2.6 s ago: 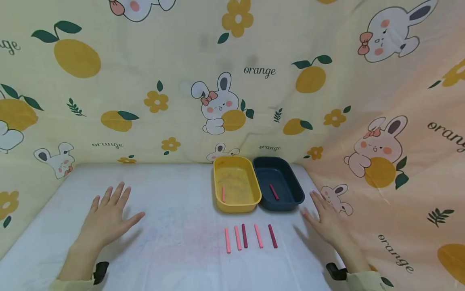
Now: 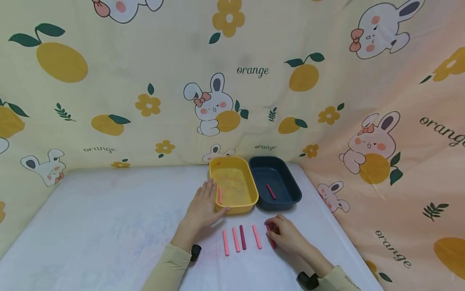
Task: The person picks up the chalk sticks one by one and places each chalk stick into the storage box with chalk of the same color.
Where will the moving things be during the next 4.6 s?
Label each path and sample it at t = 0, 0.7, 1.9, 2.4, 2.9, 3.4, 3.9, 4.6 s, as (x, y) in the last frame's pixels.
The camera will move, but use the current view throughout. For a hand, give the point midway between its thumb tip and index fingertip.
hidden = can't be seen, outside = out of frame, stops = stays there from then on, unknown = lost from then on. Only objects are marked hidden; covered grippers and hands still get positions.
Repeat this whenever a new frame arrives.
dark red chalk stick: (271, 236) (271, 236) (277, 219) (280, 201) (280, 189) (272, 187) (264, 190) (261, 191)
right hand: (270, 229) (270, 230) (278, 209) (282, 192) (282, 180) (274, 179) (266, 183) (263, 185)

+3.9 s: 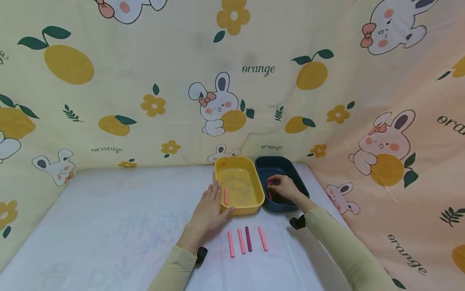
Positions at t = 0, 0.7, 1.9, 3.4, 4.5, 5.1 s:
right hand: (272, 183) (270, 186) (274, 183) (268, 221) (260, 233) (261, 232)

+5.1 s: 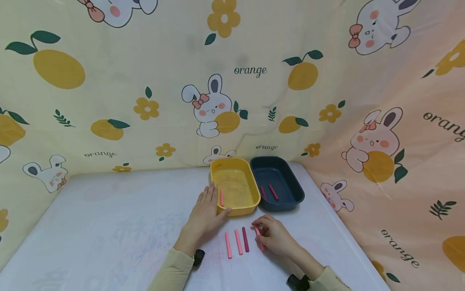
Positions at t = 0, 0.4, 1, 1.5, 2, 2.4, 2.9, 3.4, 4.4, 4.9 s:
pink chalk stick: (259, 238) (259, 236) (255, 224) (250, 212) (243, 202) (241, 195) (234, 193) (229, 195) stops
right hand: (257, 232) (258, 229) (257, 217) (252, 206) (247, 196) (245, 188) (238, 186) (231, 188) (230, 191) (230, 191)

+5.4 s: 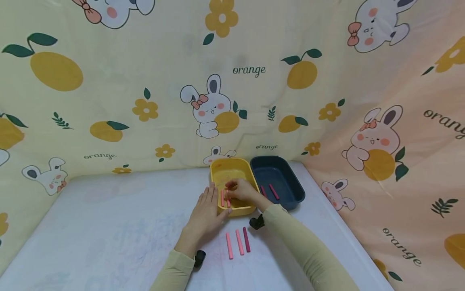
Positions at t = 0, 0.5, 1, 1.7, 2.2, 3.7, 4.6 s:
right hand: (230, 190) (230, 186) (240, 187) (251, 205) (251, 223) (245, 233) (248, 232)

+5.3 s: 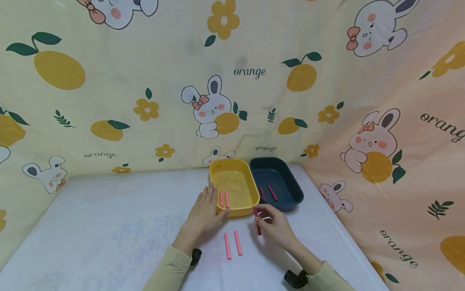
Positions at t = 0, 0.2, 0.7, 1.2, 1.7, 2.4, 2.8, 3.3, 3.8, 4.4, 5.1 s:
dark red chalk stick: (257, 222) (261, 215) (270, 200) (275, 190) stops
right hand: (258, 213) (262, 206) (272, 190) (277, 182) (277, 181) (278, 184) (278, 185) (277, 185) (277, 181) (273, 185) (261, 213)

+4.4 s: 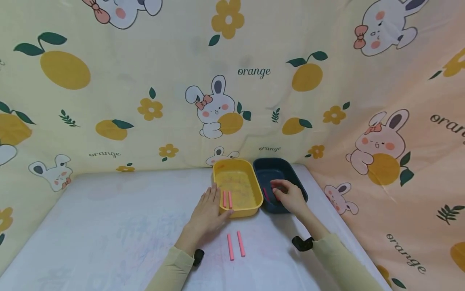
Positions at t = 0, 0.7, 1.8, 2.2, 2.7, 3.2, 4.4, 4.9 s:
pink chalk stick: (240, 244) (240, 244) (240, 243) (241, 244) (240, 244) (241, 243) (242, 220) (241, 208)
right hand: (277, 186) (265, 214) (242, 238) (240, 240) (239, 240) (240, 239) (243, 216) (244, 204)

